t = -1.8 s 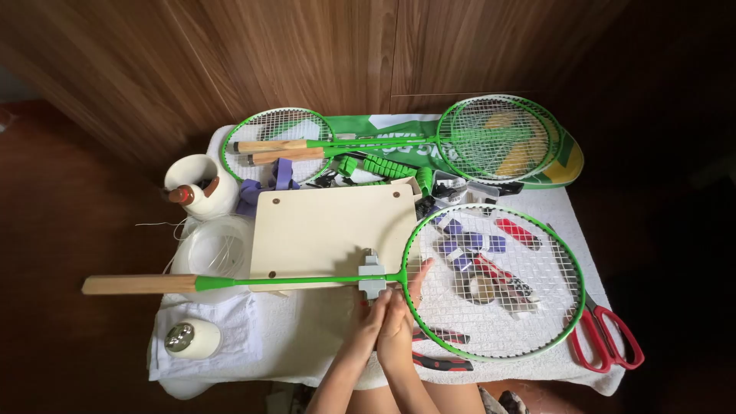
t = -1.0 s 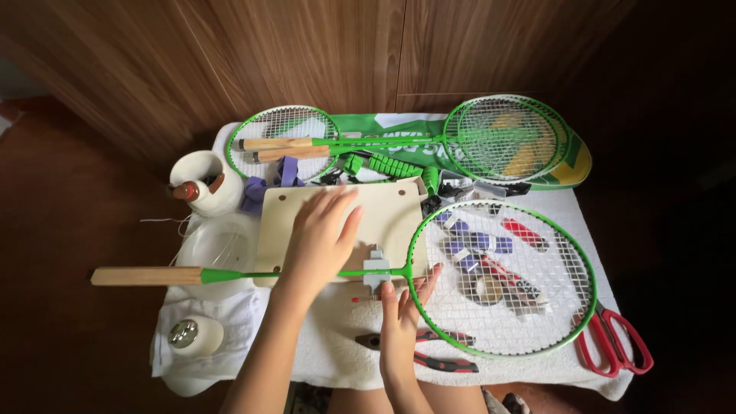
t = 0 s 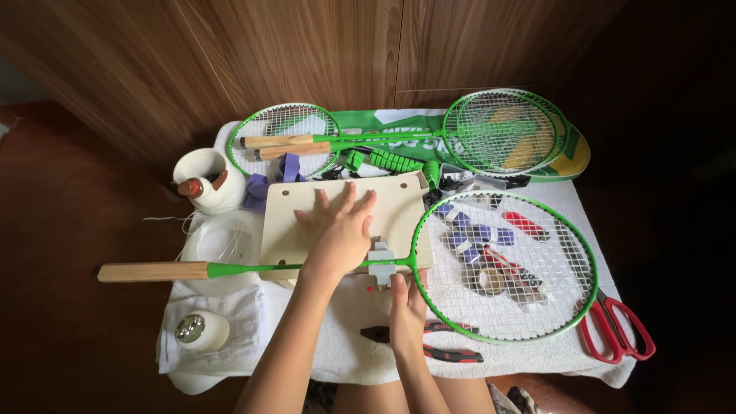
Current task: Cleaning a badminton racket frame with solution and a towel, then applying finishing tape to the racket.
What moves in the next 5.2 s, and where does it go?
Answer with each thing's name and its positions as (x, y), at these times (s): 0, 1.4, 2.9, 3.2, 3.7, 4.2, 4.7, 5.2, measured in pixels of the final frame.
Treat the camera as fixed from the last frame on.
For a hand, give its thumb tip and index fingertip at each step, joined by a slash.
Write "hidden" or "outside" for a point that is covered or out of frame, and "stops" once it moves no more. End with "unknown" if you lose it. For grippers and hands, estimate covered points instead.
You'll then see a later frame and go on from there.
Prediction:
left hand: (369, 220)/(375, 193) (352, 266)/(355, 255) (374, 301)/(363, 297) (350, 293)/(362, 292) (361, 289)/(372, 276) (362, 290)/(371, 275) (364, 289)/(378, 279) (345, 304)/(328, 285)
right hand: (399, 275)/(414, 254) (438, 304)/(463, 273) (393, 300)/(414, 257) (383, 321)/(417, 279) (389, 289)/(406, 244) (399, 272)/(401, 240) (405, 270)/(403, 241) (384, 311)/(441, 283)

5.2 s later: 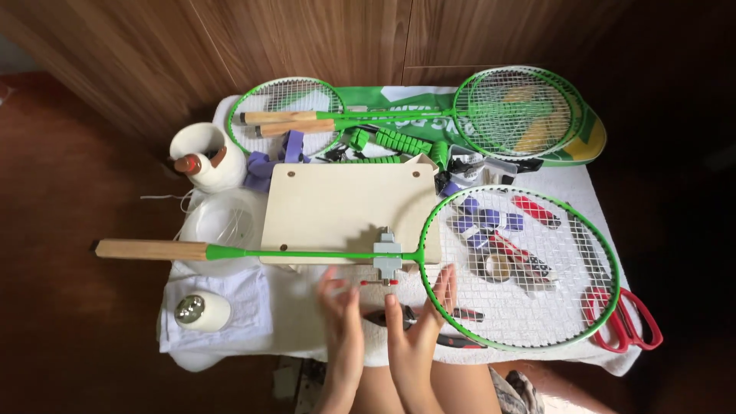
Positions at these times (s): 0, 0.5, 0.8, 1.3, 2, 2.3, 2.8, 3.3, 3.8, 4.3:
cream plastic stand: (350, 213) (350, 213) (355, 211) (358, 210) (362, 205) (361, 207) (362, 209) (365, 207) stops
left hand: (351, 290)/(334, 271) (353, 285)/(351, 261) (354, 273)/(358, 257) (355, 254)/(365, 249) (352, 260)/(365, 235) (348, 245)/(366, 235) stops
right hand: (391, 298)/(449, 271) (368, 276)/(414, 244) (362, 270)/(404, 245) (361, 271)/(415, 243) (366, 273)/(406, 247) (361, 273)/(400, 244) (366, 275)/(413, 254) (369, 277)/(406, 256) stops

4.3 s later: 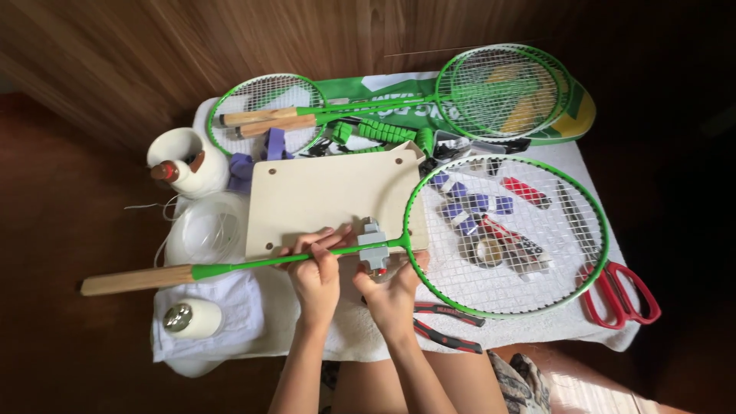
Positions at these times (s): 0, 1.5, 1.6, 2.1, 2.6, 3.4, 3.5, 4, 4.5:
left hand: (324, 245)/(347, 234) (318, 240)/(341, 235) (319, 240)/(343, 231) (318, 242)/(343, 229) (319, 242)/(344, 233) (317, 241)/(341, 233) (317, 240)/(340, 234) (327, 279)/(332, 276) (338, 270)/(341, 239)
right hand: (357, 270)/(391, 244) (354, 267)/(393, 244) (354, 268)/(390, 244) (358, 267)/(390, 250) (362, 270)/(390, 253) (361, 272)/(395, 247) (360, 271)/(393, 244) (357, 271)/(383, 245) (356, 271)/(374, 242)

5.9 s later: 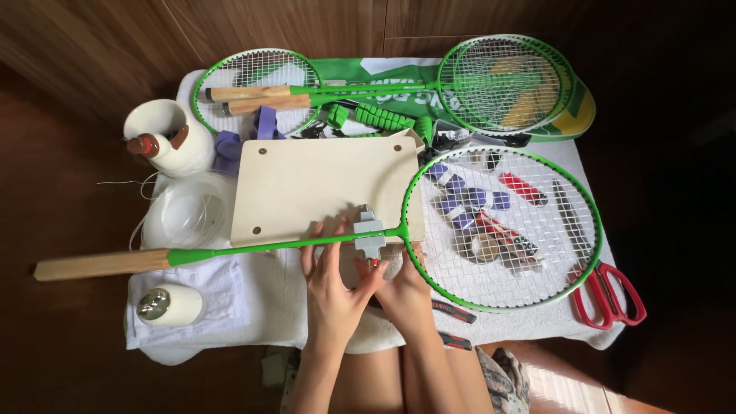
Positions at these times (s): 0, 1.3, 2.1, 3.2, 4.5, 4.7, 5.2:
cream plastic stand: (327, 190) (336, 196) (337, 195) (328, 206) stops
left hand: (383, 262)/(342, 225) (374, 266)/(344, 231) (379, 263)/(359, 240) (369, 252)/(357, 202) (337, 275)/(324, 247) (358, 262)/(348, 223) (385, 262)/(363, 216)
right hand: (362, 267)/(384, 246) (366, 266)/(395, 242) (369, 268)/(392, 241) (392, 256)/(397, 233) (352, 275)/(408, 237) (360, 270)/(411, 232) (367, 267)/(413, 213)

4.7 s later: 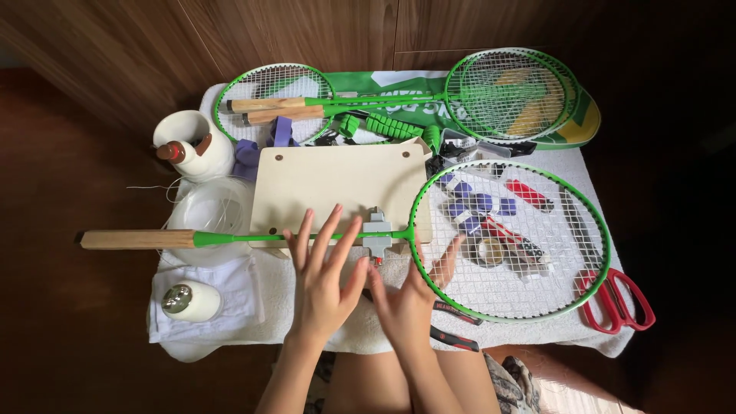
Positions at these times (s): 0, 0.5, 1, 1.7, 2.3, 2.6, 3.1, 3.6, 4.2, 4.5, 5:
green badminton racket with wooden handle: (404, 235) (404, 235) (404, 235) (404, 235) (404, 235) (404, 235) (404, 235) (404, 235) (404, 235) (403, 243) (400, 249)
left hand: (365, 259)/(356, 221) (391, 260)/(371, 214) (384, 248)/(371, 214) (374, 249)/(370, 218) (380, 257)/(372, 210) (377, 254)/(375, 217) (368, 245)/(377, 225) (388, 266)/(375, 225) (387, 264)/(374, 228) (381, 264)/(377, 224) (358, 267)/(372, 227)
right hand: (367, 268)/(417, 232) (374, 266)/(420, 214) (395, 257)/(420, 207) (408, 235)/(413, 204) (359, 279)/(400, 218) (367, 267)/(399, 215) (372, 270)/(390, 236) (371, 276)/(390, 225) (376, 277)/(391, 220) (375, 268)/(386, 229) (405, 263)/(390, 238)

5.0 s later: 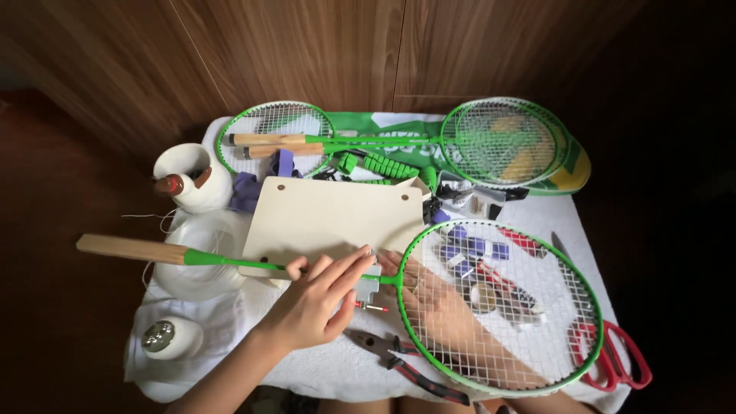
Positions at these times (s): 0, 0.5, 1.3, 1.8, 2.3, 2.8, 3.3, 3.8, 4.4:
left hand: (351, 297)/(366, 257) (320, 282)/(356, 249) (327, 286)/(354, 247) (340, 287)/(350, 253) (342, 281)/(345, 268) (333, 283)/(344, 268) (336, 282)/(343, 266) (340, 280)/(343, 267) (334, 281)/(342, 266)
right hand: (399, 294)/(384, 268) (379, 308)/(386, 301) (355, 335)/(368, 302) (356, 337)/(370, 306) (364, 335)/(364, 310) (365, 332)/(357, 306) (353, 334)/(357, 301) (367, 331)/(378, 316) (363, 329)/(364, 295)

